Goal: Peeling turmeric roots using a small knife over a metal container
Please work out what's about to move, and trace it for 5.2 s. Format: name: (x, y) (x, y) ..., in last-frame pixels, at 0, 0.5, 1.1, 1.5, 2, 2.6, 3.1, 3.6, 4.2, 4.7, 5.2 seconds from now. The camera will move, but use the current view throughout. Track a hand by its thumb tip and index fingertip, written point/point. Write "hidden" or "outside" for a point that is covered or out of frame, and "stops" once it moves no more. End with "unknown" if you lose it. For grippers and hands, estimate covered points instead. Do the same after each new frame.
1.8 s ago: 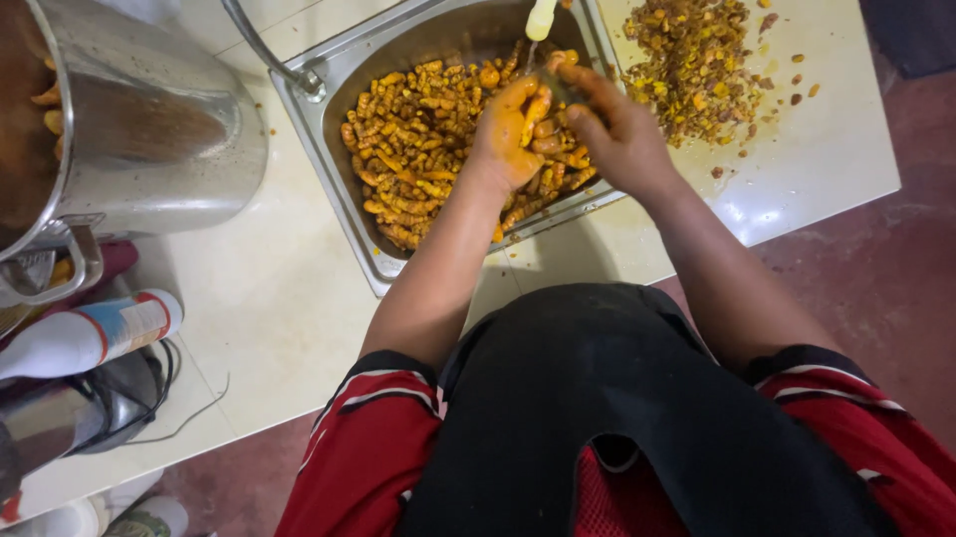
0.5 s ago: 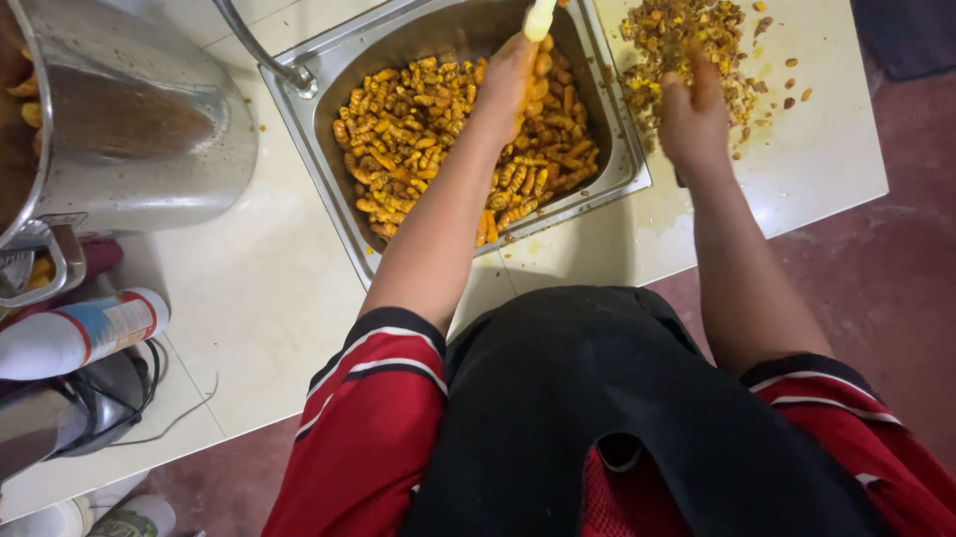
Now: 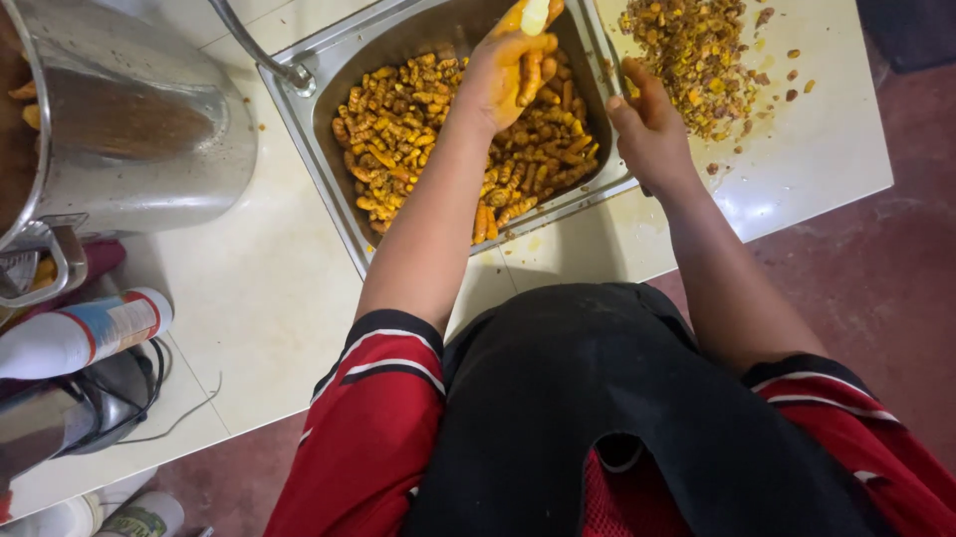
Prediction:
small knife: (615, 84) (532, 120) (531, 115) (522, 125) (538, 101) (536, 111) (536, 122) (535, 124) (577, 79) (591, 86) (545, 96)
slender peeled turmeric root: (530, 75) (521, 68) (523, 74) (523, 77) (521, 89) (524, 84) (527, 83) (527, 78) (541, 100) (530, 75) (534, 84)
left hand: (542, 37)/(552, 4) (521, 20)/(538, 7) (521, 28)/(542, 15) (521, 29)/(544, 23) (522, 40)/(544, 26) (530, 37)/(549, 24) (526, 44)/(549, 26) (522, 44)/(546, 26) (538, 44)/(566, 29) (533, 19)/(552, 7) (543, 24)/(568, 18)
right hand: (618, 99)/(627, 64) (547, 139)/(540, 88) (540, 135)/(532, 83) (538, 143)/(535, 87) (553, 127)/(543, 84) (552, 129)/(543, 86) (548, 141)/(541, 94) (549, 143)/(546, 89) (587, 103)/(578, 60) (596, 102)/(601, 44) (563, 113)/(555, 67)

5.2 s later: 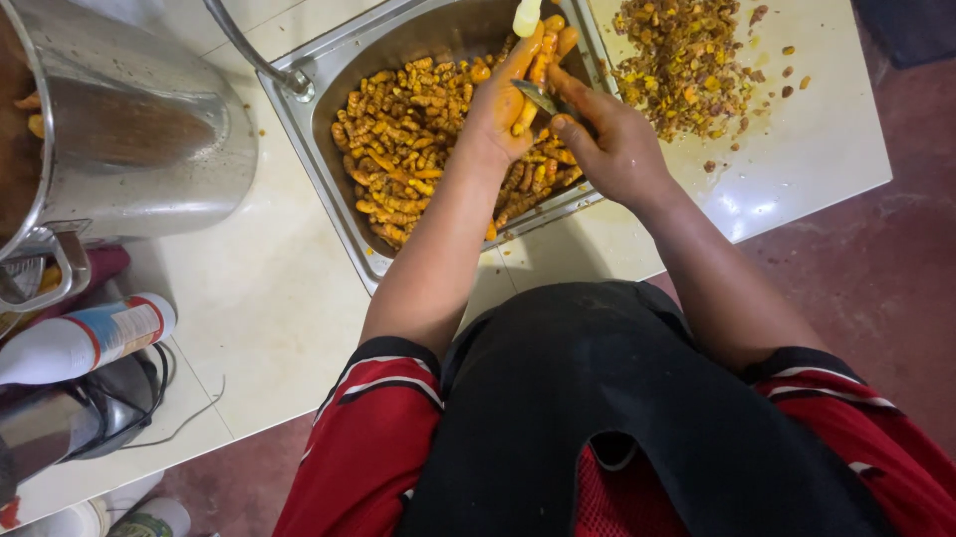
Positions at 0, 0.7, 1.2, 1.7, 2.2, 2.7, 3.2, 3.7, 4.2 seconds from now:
small knife: (542, 101) (567, 86) (670, 61) (538, 101) (543, 93) (644, 71) (544, 113) (533, 119) (612, 79)
slender peeled turmeric root: (532, 90) (538, 106) (526, 78) (530, 86) (526, 106) (518, 81) (533, 70) (533, 70) (534, 87)
left hand: (539, 31)/(564, 25) (536, 45)/(563, 41) (524, 31)/(551, 29) (537, 32)/(575, 32) (537, 38)/(575, 42) (506, 25)/(534, 41) (530, 28)/(556, 28) (529, 30)/(561, 26) (530, 39)/(550, 44)
right hand: (560, 118)/(552, 73) (585, 102)/(578, 59) (675, 79)/(720, 29) (550, 121)/(551, 59) (553, 117)/(543, 73) (641, 80)/(642, 18) (561, 130)/(559, 76) (548, 140)/(541, 94) (621, 93)/(620, 51)

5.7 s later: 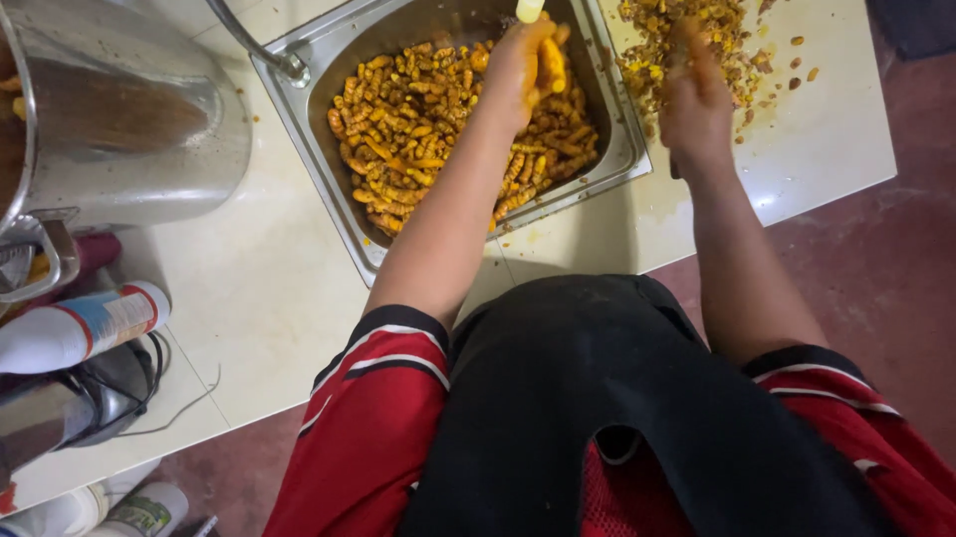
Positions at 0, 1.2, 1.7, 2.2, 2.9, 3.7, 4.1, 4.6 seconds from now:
small knife: (677, 67) (640, 183) (640, 182) (637, 180) (639, 180) (549, 58) (557, 60) (543, 102)
knobby turmeric root: hidden hidden hidden hidden (526, 66) (531, 81) stops
right hand: (674, 76)/(691, 21) (650, 102)/(627, 104) (651, 103)/(627, 106) (649, 103)/(626, 106) (640, 112)/(642, 102) (519, 113)/(567, 74) (525, 114)/(569, 80) (522, 111)/(565, 103)

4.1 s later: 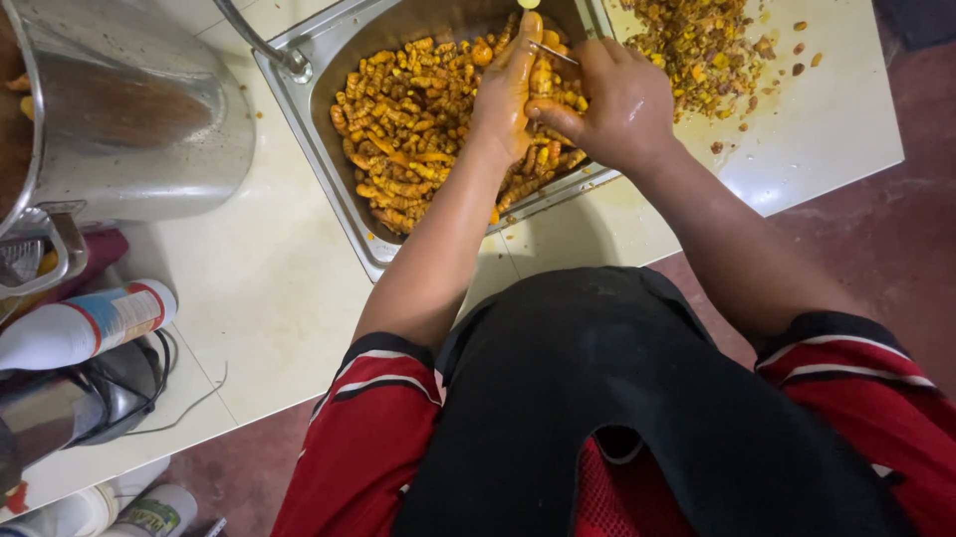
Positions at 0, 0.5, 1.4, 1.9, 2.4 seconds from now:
small knife: (560, 55) (547, 97) (550, 94) hidden hidden
knobby turmeric root: (541, 78) (540, 72) (542, 70) (545, 79) (520, 42)
left hand: (529, 26)/(545, 25) (528, 23)/(539, 43) (533, 23)/(544, 43) (537, 25)/(536, 58) outside/(528, 21)
right hand: (529, 109)/(572, 75) (526, 106)/(568, 97) (528, 109)/(571, 93) (529, 112)/(575, 93) (636, 40)/(633, 63)

